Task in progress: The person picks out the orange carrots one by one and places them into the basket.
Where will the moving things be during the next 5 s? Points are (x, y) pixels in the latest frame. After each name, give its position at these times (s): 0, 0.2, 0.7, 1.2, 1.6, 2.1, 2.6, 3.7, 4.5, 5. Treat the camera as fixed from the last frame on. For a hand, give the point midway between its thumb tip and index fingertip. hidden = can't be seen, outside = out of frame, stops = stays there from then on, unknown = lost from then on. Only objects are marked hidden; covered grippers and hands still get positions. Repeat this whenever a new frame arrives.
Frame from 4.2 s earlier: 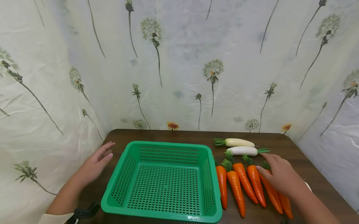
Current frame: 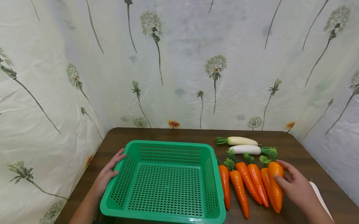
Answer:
orange carrot: (276, 185) (274, 182) (264, 182) (252, 181) (244, 182) (236, 184) (230, 187) (211, 183) (199, 173) (189, 170)
right hand: (277, 164) (276, 163) (266, 162) (256, 161) (248, 162) (241, 162) (236, 164) (215, 161) (204, 152) (195, 151)

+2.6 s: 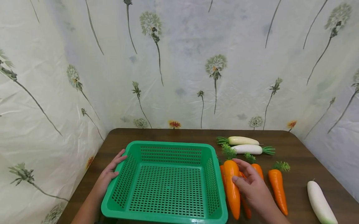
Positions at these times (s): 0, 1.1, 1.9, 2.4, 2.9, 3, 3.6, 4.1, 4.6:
orange carrot: (232, 187) (213, 184) (201, 173) (191, 170) (188, 167) (187, 165) (176, 163) (167, 159) (157, 163)
right hand: (237, 164) (217, 161) (206, 152) (197, 151) (192, 149) (192, 148) (181, 146) (172, 143) (163, 146)

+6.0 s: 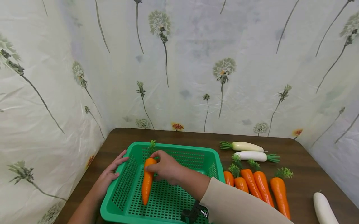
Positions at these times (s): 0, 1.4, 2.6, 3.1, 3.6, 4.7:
orange carrot: (148, 180) (140, 192) stops
right hand: (156, 162) (156, 169) (159, 159) (165, 156) (176, 156) (216, 155)

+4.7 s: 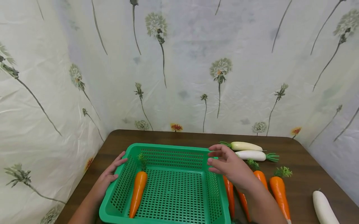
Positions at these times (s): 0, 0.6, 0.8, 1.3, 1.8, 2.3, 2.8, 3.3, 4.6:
right hand: (214, 153) (232, 154) (238, 157) (252, 163) (263, 165) (274, 167) (276, 173) stops

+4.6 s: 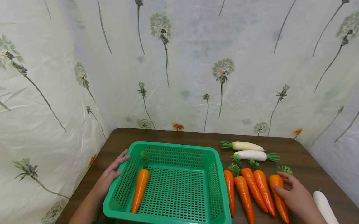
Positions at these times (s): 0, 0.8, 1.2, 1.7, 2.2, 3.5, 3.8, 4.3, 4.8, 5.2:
orange carrot: (279, 197) (270, 190) (264, 188) (253, 185) (240, 182) (196, 172) (194, 169) (181, 163) (172, 160) (165, 160)
right hand: (277, 175) (272, 169) (265, 167) (251, 164) (239, 159) (201, 152) (198, 150) (187, 145) (178, 144) (171, 144)

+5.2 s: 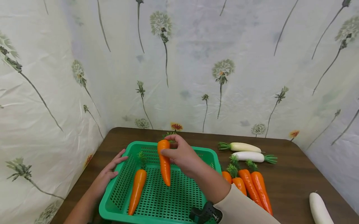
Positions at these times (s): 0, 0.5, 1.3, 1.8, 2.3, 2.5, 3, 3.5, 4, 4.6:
orange carrot: (164, 161) (159, 168) (155, 178) (153, 183) (150, 190) stops
right hand: (170, 144) (164, 151) (161, 161) (160, 166) (161, 166) (161, 166) (160, 166) (163, 160) (170, 152) (184, 156)

